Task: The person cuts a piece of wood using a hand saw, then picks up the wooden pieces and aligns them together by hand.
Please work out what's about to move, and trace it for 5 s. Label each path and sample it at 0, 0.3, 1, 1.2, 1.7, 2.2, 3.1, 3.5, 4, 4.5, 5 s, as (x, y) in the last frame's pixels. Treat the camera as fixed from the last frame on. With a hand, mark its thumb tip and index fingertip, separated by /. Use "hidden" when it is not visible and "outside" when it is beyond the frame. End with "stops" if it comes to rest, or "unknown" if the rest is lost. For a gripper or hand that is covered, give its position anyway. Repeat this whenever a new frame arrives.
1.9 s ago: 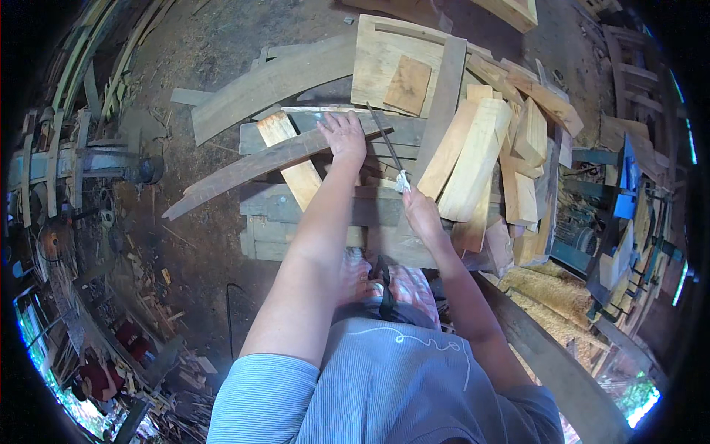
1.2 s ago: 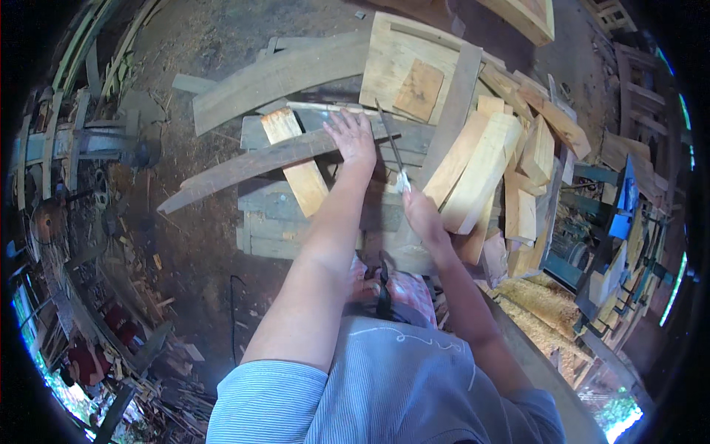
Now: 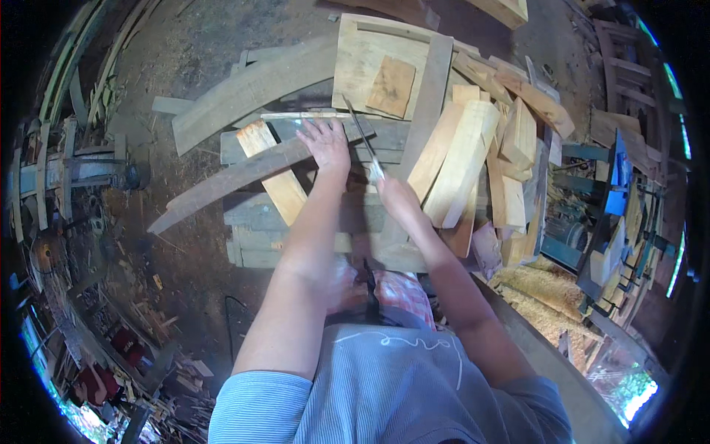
hand saw with white handle: (364, 140) (364, 152) (371, 144) (360, 117) (353, 114) (364, 138) (414, 194) (413, 195) (412, 206) (410, 236) (470, 268)
long dark tapered plank: (255, 168) (251, 171) (262, 174) (266, 169) (260, 175) (255, 179) (259, 173) (259, 175) (259, 173) (230, 110) (231, 119)
left hand: (333, 137)/(329, 121) (329, 140)/(325, 124) (329, 130)/(323, 113) (336, 129)/(330, 112) (337, 127)/(328, 113) (329, 130)/(320, 115) (331, 130)/(328, 108) (332, 143)/(323, 111) (255, 197)/(233, 175) (235, 139)/(211, 146) (244, 137)/(220, 133)
right hand: (380, 182)/(384, 186) (378, 186)/(381, 189) (392, 182)/(394, 182) (382, 154)/(386, 160) (376, 146)/(378, 148) (386, 171)/(390, 173) (423, 244)/(424, 238) (421, 244)/(422, 234) (420, 252)/(421, 241) (408, 262)/(412, 252) (456, 285)/(469, 272)

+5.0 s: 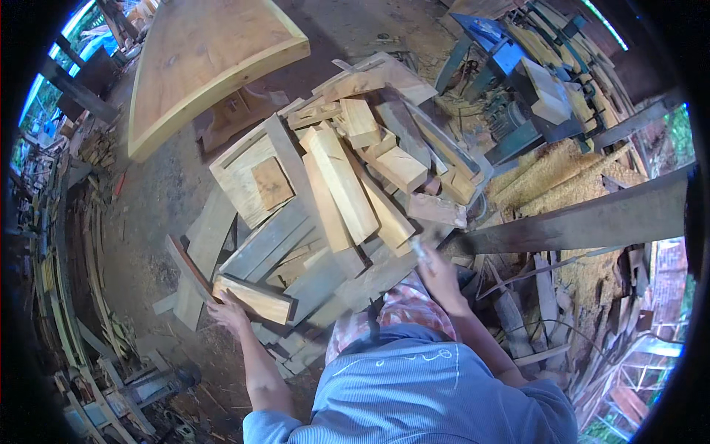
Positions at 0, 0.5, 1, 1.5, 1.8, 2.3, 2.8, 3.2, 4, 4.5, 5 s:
hand saw with white handle: (413, 241) (437, 141) (432, 145) (434, 157) stops
long dark tapered plank: (203, 286) (215, 302) stops
short pale block with orange-stained end: (255, 300) (251, 296) (258, 262) (278, 234) (287, 242) (287, 242) (287, 242) (287, 242) (285, 243) (269, 251) (267, 255)
flat wood piece with one gray face: (325, 203) (325, 203) (325, 203) (325, 203) (325, 203) (320, 193) (300, 221) (302, 257) (307, 253) (295, 252) (299, 263)
thick pale wood block: (343, 184) (343, 184) (343, 184) (343, 184) (345, 183) (369, 198) (333, 178) (319, 195) stops
left hand: (221, 292)/(207, 301) (258, 285)/(230, 303) (280, 267)/(250, 278) (304, 243)/(269, 241) (329, 233)/(306, 225) (345, 225)/(325, 217) (306, 242)/(314, 243) (318, 290)/(322, 290) (292, 252)/(300, 258) (302, 273)/(295, 277) (323, 295)/(332, 301)
right hand: (423, 260)/(424, 242) (452, 173)/(457, 160) (446, 178)/(450, 160) (388, 218)/(394, 188) (357, 202)/(365, 171) (385, 216)/(389, 187) (339, 202)/(343, 176) (321, 278)/(325, 258) (315, 277)/(320, 242) (317, 273)/(315, 244) (331, 290)/(323, 267)

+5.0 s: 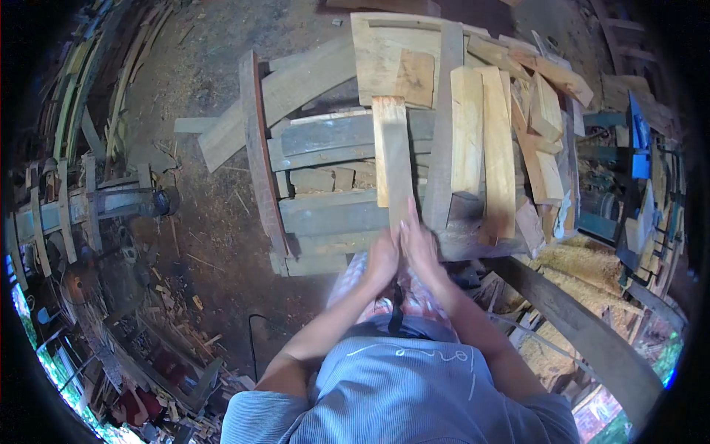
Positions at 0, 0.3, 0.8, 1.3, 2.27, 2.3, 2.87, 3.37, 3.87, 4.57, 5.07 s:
short pale block with orange-stained end: (384, 152) (384, 152) (384, 152) (384, 152) (384, 152) (384, 152) (384, 152) (384, 152) (384, 152) (390, 157) (413, 125)
flat wood piece with one gray face: (398, 180) (398, 182) (395, 126) (407, 188) (399, 174) (407, 187) (410, 125) (409, 192) (409, 114) (420, 160) (437, 143)
left hand: (395, 227)/(393, 236) (398, 226)/(393, 223) (406, 186)/(401, 192) (413, 227)/(405, 237) (416, 216)/(408, 208) (420, 233)/(406, 211) (415, 204)/(408, 211) (416, 229)/(405, 224) (417, 160)/(411, 182) (384, 155)/(374, 161) (387, 117)/(402, 132)
right hand: (403, 226)/(413, 199) (406, 224)/(415, 196) (406, 161)/(413, 135) (416, 224)/(424, 195) (419, 201)/(424, 173) (420, 219)/(425, 191) (420, 179)/(423, 150) (424, 235)/(423, 202) (422, 157)/(426, 130) (433, 172)/(437, 164) (427, 167)/(429, 150)

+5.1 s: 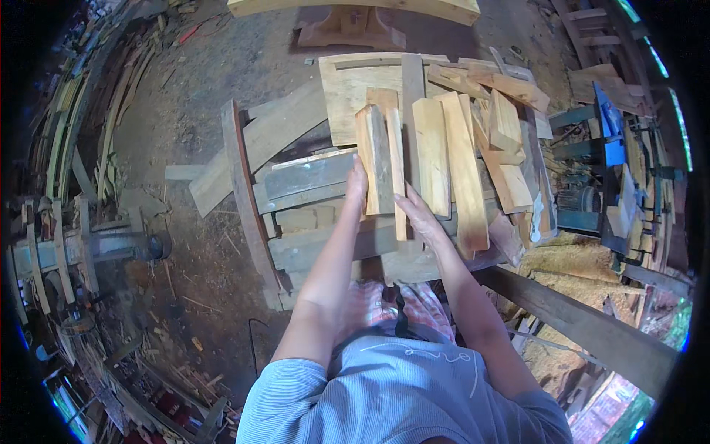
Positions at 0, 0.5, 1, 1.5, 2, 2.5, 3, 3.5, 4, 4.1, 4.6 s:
short pale block with orange-stained end: (374, 160) (390, 168) (384, 148) (384, 153) (388, 163) stops
flat wood piece with one gray face: (397, 173) (404, 183) (414, 205) (520, 215) (513, 211) (520, 194) (384, 195) (349, 187) (346, 192) (345, 193) (350, 207)
long yellowish wood plank: (466, 171) (466, 171) (466, 171) (466, 171) (461, 158) (470, 156) (316, 163) (302, 153) (303, 145) stops
left hand: (351, 155)/(367, 166) (377, 165)/(395, 171) (380, 164)/(377, 165) (389, 165)/(367, 152) (475, 211)/(445, 188) (460, 183)/(433, 153) (345, 207)/(329, 182) (348, 222)/(340, 216) (352, 211)/(340, 215) (342, 200)/(337, 207) (348, 218)/(334, 213)
right hand: (391, 197)/(392, 180) (401, 216)/(418, 188) (419, 256)/(437, 221) (503, 250)/(524, 232) (505, 249)/(521, 225) (503, 237)/(523, 212) (389, 241)/(409, 207) (348, 225)/(374, 195) (366, 240)/(369, 205) (360, 241)/(364, 204) (366, 259)/(369, 221)

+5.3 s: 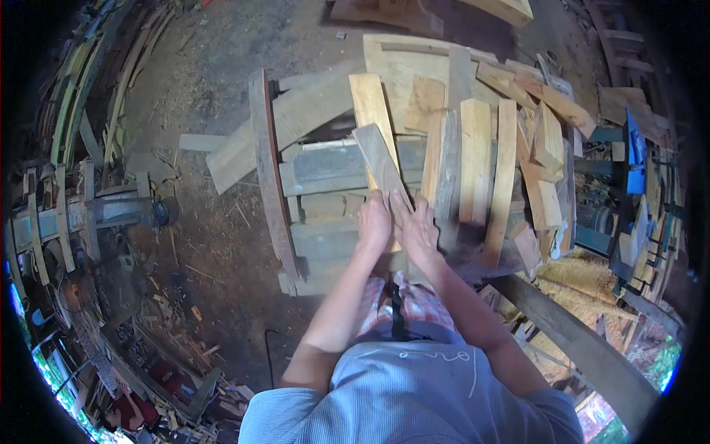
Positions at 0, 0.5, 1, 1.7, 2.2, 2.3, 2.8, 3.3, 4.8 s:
flat wood piece with one gray face: (384, 174) (388, 185) (378, 144) (384, 181) (387, 177) (376, 133) (375, 129) (384, 148) (376, 125)
left hand: (385, 194)/(380, 201) (391, 202)/(372, 175) (378, 168)/(364, 138) (380, 202)/(371, 171) (379, 199)/(367, 168) (371, 164)/(360, 132) (376, 162)/(365, 135) (376, 180)/(369, 148) (375, 160)/(363, 132)
right hand: (396, 227)/(396, 191) (402, 229)/(399, 193) (392, 197)/(391, 157) (397, 222)/(395, 181) (395, 216)/(391, 177) (388, 185)/(384, 143) (392, 183)/(388, 143) (395, 193)/(389, 155) (392, 177)/(385, 142)

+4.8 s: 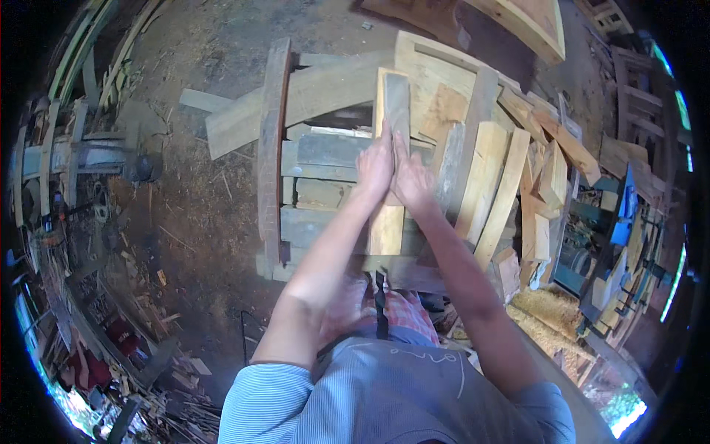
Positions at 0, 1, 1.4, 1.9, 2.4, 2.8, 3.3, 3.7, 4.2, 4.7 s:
flat wood piece with one gray face: (397, 124) (398, 166) (403, 166) (397, 120) (400, 132) (402, 141) (397, 175) (403, 171) (408, 206) (393, 181)
left hand: (388, 158)/(383, 127) (386, 189)/(382, 158) (390, 190)/(386, 159) (388, 153)/(381, 125) (390, 161)/(385, 131) (390, 170)/(387, 142) (393, 201)/(382, 172) (394, 205)/(390, 178) (389, 226)/(382, 205) (382, 233)/(372, 234)
right hand: (400, 180)/(401, 143) (399, 203)/(401, 168) (401, 203)/(403, 172) (397, 171)/(397, 141) (398, 189)/(400, 155) (393, 191)/(399, 158) (395, 215)/(399, 183) (399, 214)/(403, 183) (440, 200)/(416, 181) (382, 218)/(411, 189)

